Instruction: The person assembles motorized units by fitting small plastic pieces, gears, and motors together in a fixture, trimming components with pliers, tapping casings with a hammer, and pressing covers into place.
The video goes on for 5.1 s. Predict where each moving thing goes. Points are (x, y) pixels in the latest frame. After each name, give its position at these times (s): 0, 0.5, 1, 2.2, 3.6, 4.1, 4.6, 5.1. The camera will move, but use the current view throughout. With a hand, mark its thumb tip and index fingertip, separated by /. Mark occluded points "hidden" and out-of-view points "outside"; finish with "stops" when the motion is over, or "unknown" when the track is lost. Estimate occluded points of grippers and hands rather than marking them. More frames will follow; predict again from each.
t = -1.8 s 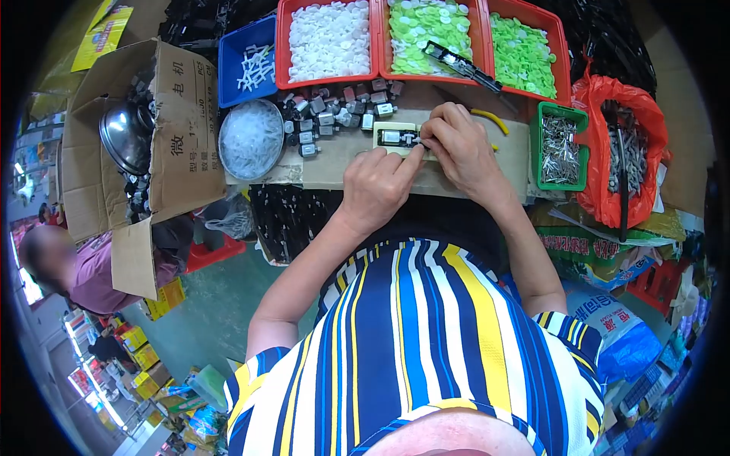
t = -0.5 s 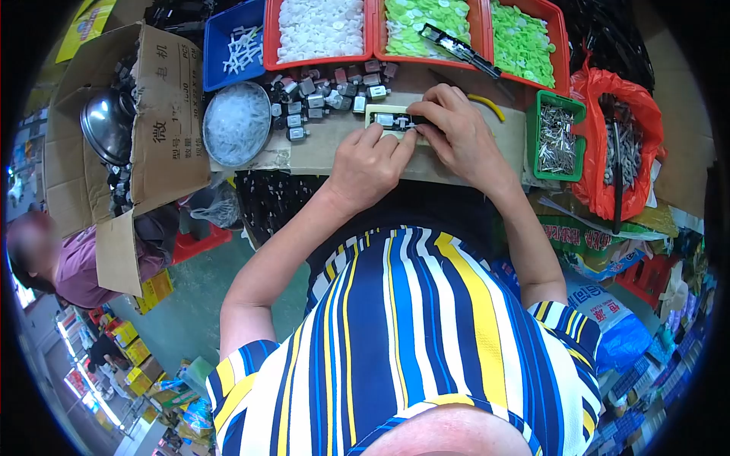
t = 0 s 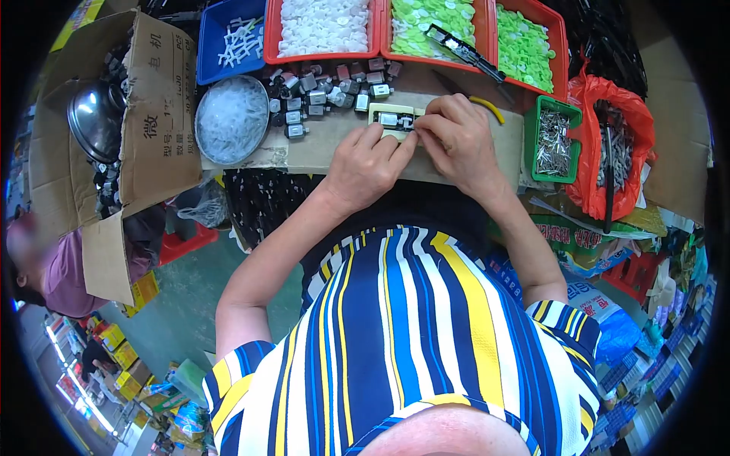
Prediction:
small pale plastic gear: hidden hidden hidden hidden (463, 112) (444, 108) (421, 122) hidden
left hand: (396, 156)/(409, 135) (395, 155)/(410, 134) (393, 156)/(413, 135) (522, 67)/(521, 64) (452, 99)/(454, 95) (449, 126)/(442, 101) (407, 152)/(413, 133) (405, 153)/(420, 134)
right hand: (422, 135)/(424, 127) (424, 128)/(425, 117) (429, 140)/(425, 127) (560, 142)/(562, 139) (474, 110)/(471, 98) (456, 118)/(461, 110) (435, 126)/(440, 121) (433, 130)/(438, 126)

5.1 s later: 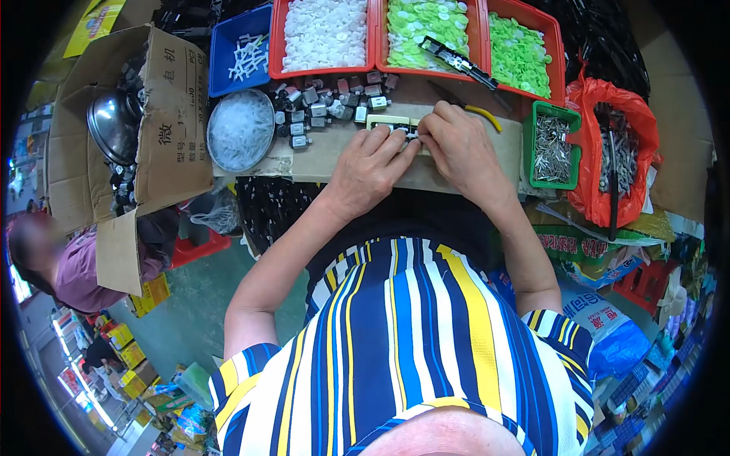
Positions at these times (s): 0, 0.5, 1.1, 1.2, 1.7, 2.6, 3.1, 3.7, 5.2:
left hand: (401, 162)/(415, 143) (392, 165)/(409, 144) (250, 255)/(264, 161) (192, 270)/(223, 176) (289, 180)/(279, 159) (256, 46)/(250, 42) (213, 72)/(210, 69) (249, 109)/(248, 103) (370, 127)/(366, 111)
right hand: (427, 139)/(431, 135) (427, 152)/(425, 146) (534, 216)/(357, 88) (401, 103)/(298, 86) (595, 133)/(590, 124) (598, 143)/(605, 136) (606, 136)/(607, 134) (620, 139)/(622, 122) (433, 118)/(441, 102)

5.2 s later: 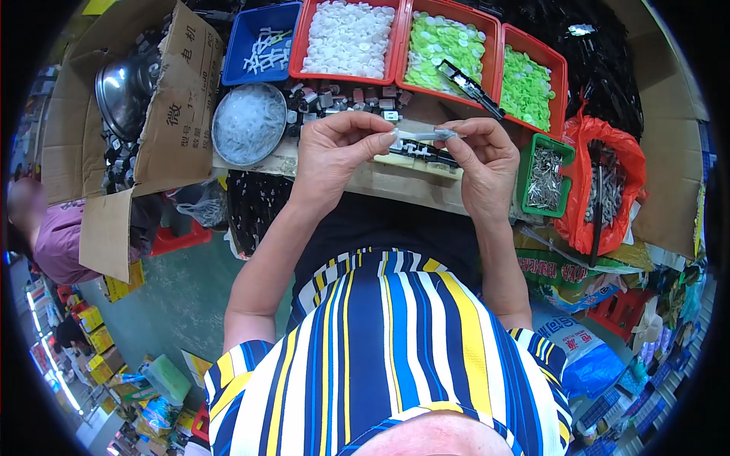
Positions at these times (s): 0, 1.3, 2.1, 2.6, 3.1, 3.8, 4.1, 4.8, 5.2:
grey plastic piece: (439, 135) (473, 135) (416, 133) (430, 136) (449, 143) (442, 147) (455, 151) stops
thin whitish plastic link: (404, 135) hidden (316, 124) (388, 134) (418, 141) (416, 141) (435, 144) (431, 150) (442, 153)
left hand: (389, 140)/(387, 125) (260, 127)/(261, 123) (302, 132)/(298, 120) (371, 139)/(372, 126) (398, 136)/(400, 127) (405, 146)/(408, 132) (424, 147)/(423, 136) (412, 155)/(417, 136) (432, 158)/(435, 143)
right hand: (449, 140)/(457, 126) (487, 141)/(494, 133) (428, 140)/(434, 128) (436, 144)/(446, 134) (453, 154)/(464, 143) (451, 158)/(458, 145) (467, 153)/(462, 146) (466, 159)/(465, 156) (459, 161)/(464, 157)

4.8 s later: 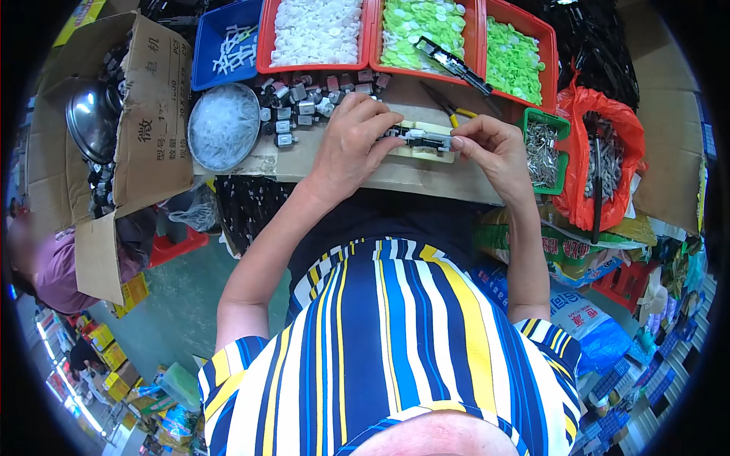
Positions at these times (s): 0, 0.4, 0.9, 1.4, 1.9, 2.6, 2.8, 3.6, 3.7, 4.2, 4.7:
black plastic casing cover: (454, 65) (454, 65) (454, 65) (451, 69) (420, 127) (404, 136) (407, 136) (425, 137) stops
small hammer with black grip: (598, 177) (598, 177) (598, 177) (598, 177) (598, 177) (598, 177) (598, 177) (601, 155) (613, 156) (492, 159) (461, 157)
left hand: (394, 142)/(397, 121) (416, 143)/(418, 126) (417, 144)/(421, 133) (398, 124)/(396, 92) (383, 122)/(383, 116) (351, 127)/(340, 104) (374, 146)/(364, 110) (422, 190)/(410, 122) stops
right hand: (453, 141)/(452, 137) (446, 143)/(451, 138) (453, 146)/(465, 137) (480, 94)/(481, 76) (438, 150)/(444, 124) (424, 153)/(425, 124) (436, 155)/(441, 119) (601, 162)/(607, 160) (610, 164)/(616, 164) (494, 179)/(501, 159) (465, 176)/(471, 149)

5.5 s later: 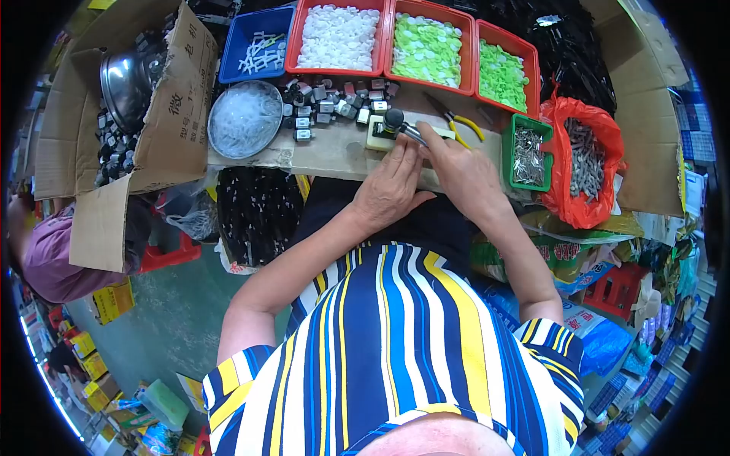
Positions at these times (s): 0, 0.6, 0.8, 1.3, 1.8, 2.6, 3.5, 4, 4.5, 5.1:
black plastic casing cover: (386, 130) (386, 130) (386, 130) (386, 130) (386, 130) (423, 124) (393, 134) (395, 154) (360, 208) (258, 203)
black casing base with motor: hidden hidden hidden hidden hidden (425, 129) (396, 134) (395, 153) (359, 210) (258, 204)
small hammer with black grip: (413, 133) (448, 139) (441, 148) (508, 151) (468, 153) (575, 182) stops
yellow-handled pliers: (452, 119) (452, 119) (452, 119) (452, 119) (452, 119) (452, 119) (447, 137) (446, 167) (445, 177) (479, 139)
left hand: (426, 197)/(418, 147) (407, 177)/(404, 140) (406, 175)/(404, 139) (422, 165)/(423, 132) (421, 165)/(422, 131) (423, 141)/(419, 115) (413, 136)/(412, 132) (415, 160)/(419, 167) (402, 181)/(413, 194) (264, 200)/(261, 199)
right hand: (437, 152)/(430, 121) (454, 155)/(453, 129) (448, 169)/(448, 144) (498, 165)/(512, 136) (473, 168)/(476, 150) (491, 150)/(494, 139) (461, 164)/(452, 141) (461, 185)/(455, 174) (459, 190)/(451, 175) (489, 156)/(477, 142)

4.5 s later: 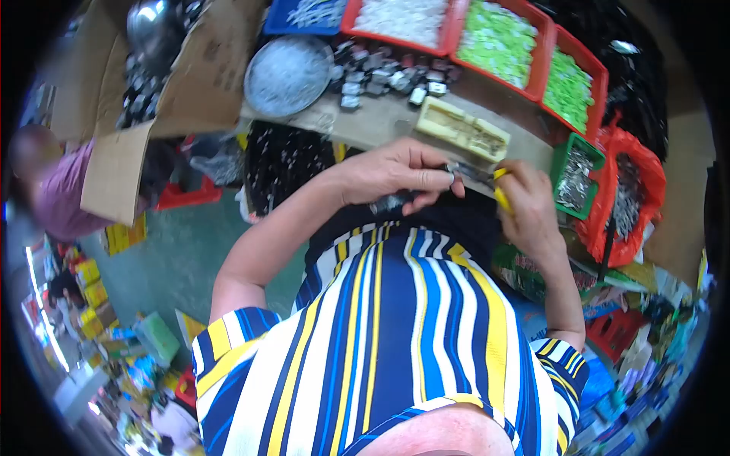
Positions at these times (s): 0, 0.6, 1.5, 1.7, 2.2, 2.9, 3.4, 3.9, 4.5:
black plastic casing cover: (399, 198) (288, 158) hidden hidden hidden hidden hidden hidden hidden
black casing base with motor: (399, 202) (289, 159) hidden hidden hidden hidden hidden hidden hidden
yellow-handled pliers: (493, 182) (535, 150) (543, 141) (538, 140) (533, 138) (515, 125) (510, 120) stops
left hand: (451, 179)/(457, 194) (295, 157)/(292, 154) (315, 146)/(311, 132) (316, 143)/(319, 138) (322, 172)/(326, 163) (305, 167)/(310, 165) (327, 167)/(324, 150) (320, 172)/(316, 158) (329, 168)/(325, 151)
right hand: (503, 199)/(500, 183) (539, 171)/(531, 152) (547, 164)/(539, 143) (544, 162)/(536, 141) (540, 160)/(534, 138) (526, 155)/(529, 129) outside outside (492, 152)/(488, 143)

